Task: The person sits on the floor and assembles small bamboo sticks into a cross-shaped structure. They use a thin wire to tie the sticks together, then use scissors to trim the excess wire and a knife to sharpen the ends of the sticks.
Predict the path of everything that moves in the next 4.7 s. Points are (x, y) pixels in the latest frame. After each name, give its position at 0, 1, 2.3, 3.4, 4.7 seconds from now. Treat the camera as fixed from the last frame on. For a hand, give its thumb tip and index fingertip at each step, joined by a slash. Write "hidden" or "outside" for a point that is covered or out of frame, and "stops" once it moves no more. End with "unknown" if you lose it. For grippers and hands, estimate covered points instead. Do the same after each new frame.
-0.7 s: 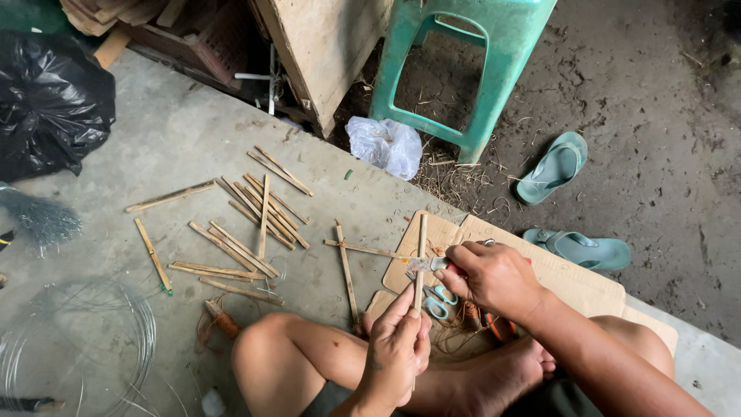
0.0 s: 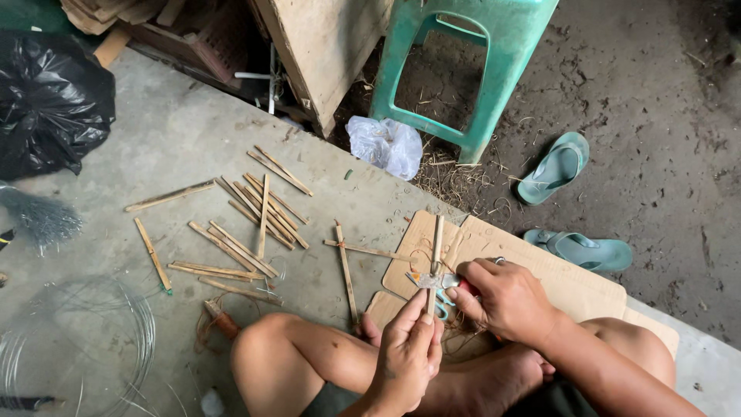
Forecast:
flat bamboo stick: (432, 294) (431, 300) (424, 312) (425, 320) (418, 329)
red utility knife: (465, 285) (469, 281) (497, 245) (462, 255) (457, 294)
left hand: (428, 314)/(434, 285) (428, 320)/(434, 291) (418, 310)/(437, 302) (423, 304)/(439, 292) (416, 306)/(437, 300)
right hand: (453, 292)/(470, 284) (452, 286)/(471, 277) (482, 247)/(468, 243) (437, 256)/(444, 262) (437, 304)/(455, 293)

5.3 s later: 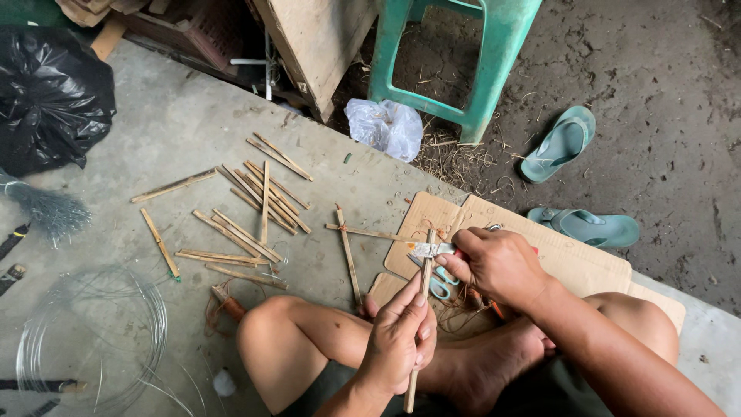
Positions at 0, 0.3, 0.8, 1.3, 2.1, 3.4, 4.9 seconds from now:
flat bamboo stick: (420, 317) (417, 312) (416, 317) (420, 311) (417, 314) (434, 304) (424, 311)
red utility knife: (463, 251) (456, 273) (470, 240) (458, 275) (457, 284) (505, 211) (477, 229)
left hand: (419, 298)/(429, 266) (415, 286)/(431, 281) (424, 301)/(436, 277) (416, 287)/(434, 284) (411, 290)/(432, 285) (433, 305)/(446, 270) (419, 293)/(442, 271)
right hand: (439, 261)/(464, 253) (436, 284)/(458, 272) (449, 235)/(470, 231) (438, 286)/(459, 275) (440, 291)/(460, 281) (485, 197)/(492, 211) (445, 234)/(450, 241)

